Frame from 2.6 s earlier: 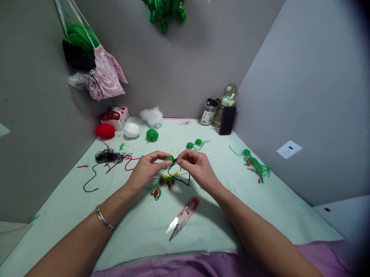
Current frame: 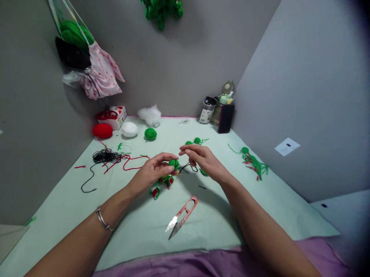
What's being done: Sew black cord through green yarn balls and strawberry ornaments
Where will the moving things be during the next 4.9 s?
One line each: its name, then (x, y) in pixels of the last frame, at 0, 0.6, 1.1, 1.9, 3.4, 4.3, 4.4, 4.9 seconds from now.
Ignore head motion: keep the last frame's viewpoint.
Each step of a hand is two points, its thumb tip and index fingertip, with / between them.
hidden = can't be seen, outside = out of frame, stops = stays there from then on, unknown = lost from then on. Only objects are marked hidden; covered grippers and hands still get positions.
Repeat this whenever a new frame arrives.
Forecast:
small green crocheted ball: (174, 165) (169, 163) (167, 158) (166, 157) (169, 162) (169, 166) (170, 167) (170, 164)
black sewing cord: (190, 167) (185, 174) (186, 171) (180, 175) (179, 173) (243, 137) (241, 135) (233, 155)
left hand: (175, 166)/(177, 160) (174, 167)/(174, 160) (166, 156)/(168, 152) (165, 155)/(167, 152) (174, 165)/(173, 161) (172, 168)/(172, 165) (173, 169)/(173, 165) (171, 169)/(174, 162)
right hand: (186, 152)/(180, 152) (177, 160)/(178, 166) (191, 147)/(182, 142) (178, 162)/(176, 165) (176, 161)/(176, 165) outside/(361, 109) (340, 102)/(345, 98) (283, 100)/(283, 99)

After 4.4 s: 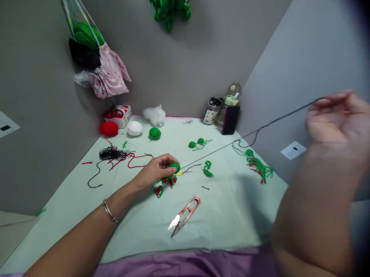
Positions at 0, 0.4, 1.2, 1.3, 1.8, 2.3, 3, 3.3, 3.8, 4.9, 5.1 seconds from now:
black sewing cord: (246, 137) (238, 157) (187, 177) (187, 177) (186, 177) (186, 177) (187, 178) (188, 177) (190, 177) (185, 177) (185, 175)
left hand: (177, 168)/(177, 165) (175, 168)/(179, 161) (176, 167)/(177, 159) (176, 167)/(177, 159) (177, 168)/(177, 160) (178, 169)/(176, 161) (180, 171)/(177, 163) (180, 172)/(176, 165) (175, 158)/(174, 163) (174, 158)/(173, 152) (179, 167)/(179, 159)
right hand: (351, 106)/(357, 103) (292, 103)/(292, 102) (191, 163)/(187, 167) (190, 163)/(187, 167) (189, 166)/(186, 172) (188, 168)/(182, 169) (187, 167)/(185, 171) (186, 166)/(185, 169) (186, 165)/(184, 167) (181, 170)/(179, 164) (182, 169)/(180, 162)

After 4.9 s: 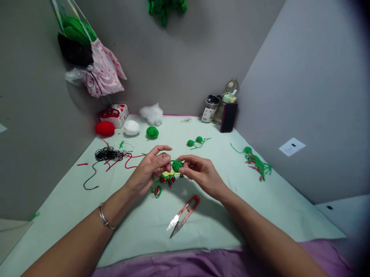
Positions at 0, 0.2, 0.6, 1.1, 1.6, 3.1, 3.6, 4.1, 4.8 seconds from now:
small green crocheted ball: (177, 165) (178, 163) (173, 161) (172, 162) (171, 164) (171, 166) (167, 158) (170, 162) (161, 153)
black sewing cord: (183, 176) (183, 175) (188, 172) (184, 174) (183, 175) (185, 165) (216, 197) (174, 175) (177, 172)
sewing needle: hidden hidden (182, 157) (180, 164) (179, 165) hidden hidden (174, 168) hidden
left hand: (171, 157)/(171, 151) (177, 166)/(176, 158) (178, 168)/(172, 156) (178, 168)/(173, 159) (178, 170)/(172, 160) (175, 170)/(171, 166) (172, 164)/(166, 147) (171, 166)/(172, 151) (168, 157)/(165, 151)
right hand: (179, 169)/(177, 163) (180, 169)/(177, 161) (186, 163)/(184, 163) (189, 165)/(183, 166) (187, 166)/(181, 170) (214, 151)/(206, 157) (279, 137)/(281, 109) (175, 175)/(178, 182) (215, 141)/(210, 141)

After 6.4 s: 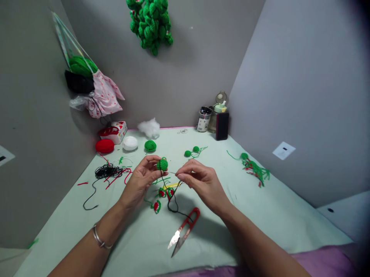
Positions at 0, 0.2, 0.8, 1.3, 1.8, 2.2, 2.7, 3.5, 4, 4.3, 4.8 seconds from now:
small green crocheted ball: (162, 165) (166, 168) (169, 174) (171, 176) (168, 172) (162, 165) (164, 168) (167, 170) (169, 174) (170, 176) (175, 181)
black sewing cord: (173, 202) (176, 202) (175, 204) (176, 205) (176, 203) (176, 203) (175, 202) (175, 202) (174, 204) (175, 205) (193, 169)
sewing needle: (172, 173) (176, 167) (174, 168) (177, 167) (173, 176) (170, 173) (169, 176) (172, 175) (175, 174) hidden hidden
left hand: (163, 170)/(160, 160) (168, 175)/(163, 164) (166, 180)/(167, 167) (169, 182)/(171, 173) (169, 178)/(167, 168) (164, 170)/(159, 163) (168, 173)/(160, 166) (172, 175)/(164, 168) (174, 179)/(169, 173) (175, 181)/(173, 174) (177, 187)/(178, 180)
right hand: (178, 174)/(177, 179) (175, 176)/(178, 177) (174, 176)/(175, 176) (176, 173)/(178, 176) (171, 176)/(172, 179) (173, 178)/(171, 181) (173, 180)/(170, 183) (172, 177)/(174, 181) (176, 175)/(176, 176) (178, 174)/(176, 178) (214, 132)/(218, 141)

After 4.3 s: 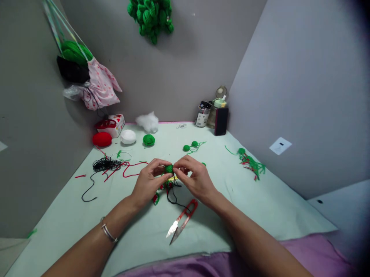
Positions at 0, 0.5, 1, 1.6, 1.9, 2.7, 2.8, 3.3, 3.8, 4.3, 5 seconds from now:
small green crocheted ball: (169, 168) (173, 174) (171, 169) (169, 165) (168, 167) (166, 162) (165, 162) (164, 162) (166, 164) (166, 164) (169, 168)
black sewing cord: (173, 196) (192, 161) (183, 169) (175, 176) (175, 179) (185, 175) (182, 177) (175, 176) (175, 177) (174, 177) (182, 179)
sewing needle: hidden hidden hidden hidden hidden (178, 158) (173, 163) (171, 169) (170, 170) (170, 169) (174, 163)
left hand: (174, 174)/(171, 167) (175, 179)/(176, 173) (173, 175)/(173, 166) (170, 170)/(168, 161) (172, 174)/(168, 166) (166, 165)/(165, 159) (166, 166)/(163, 158) (167, 167)/(162, 159) (168, 168)/(164, 164) (170, 168)/(162, 163) (173, 172)/(169, 167)
right hand: (176, 167)/(175, 170) (214, 124)/(217, 134) unknown

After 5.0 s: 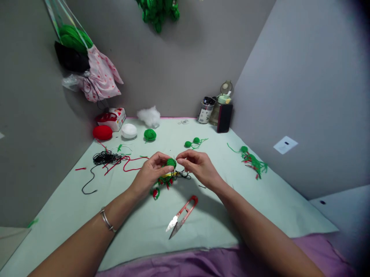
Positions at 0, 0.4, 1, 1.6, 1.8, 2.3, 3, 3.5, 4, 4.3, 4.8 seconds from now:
small green crocheted ball: (171, 163) (174, 171) (171, 170) (171, 166) (171, 167) (170, 167) (175, 170) (176, 180) stops
black sewing cord: (183, 175) (186, 174) (232, 136) (187, 182) (186, 183) (184, 184) (185, 181) (186, 185) stops
sewing needle: (176, 158) (224, 137) (317, 94) (180, 164) (179, 166) (178, 167) (181, 168) (180, 175) stops
left hand: (174, 168)/(171, 162) (178, 176)/(175, 170) (173, 175)/(172, 168) (172, 173)/(173, 162) (172, 174)/(173, 163) (173, 175)/(171, 164) (178, 178)/(174, 165) (175, 184)/(177, 175) (174, 186)/(176, 176) (176, 186)/(176, 177) (179, 188)/(178, 177)
right hand: (176, 162)/(177, 164) (195, 144)/(198, 148) (308, 91)/(314, 100) (189, 165)/(183, 167) (188, 166)/(183, 169) (186, 168)/(183, 173) (184, 168)/(181, 169) (183, 174)/(180, 175) (184, 175)/(179, 176) (184, 175)/(180, 177) (182, 177)/(183, 179)

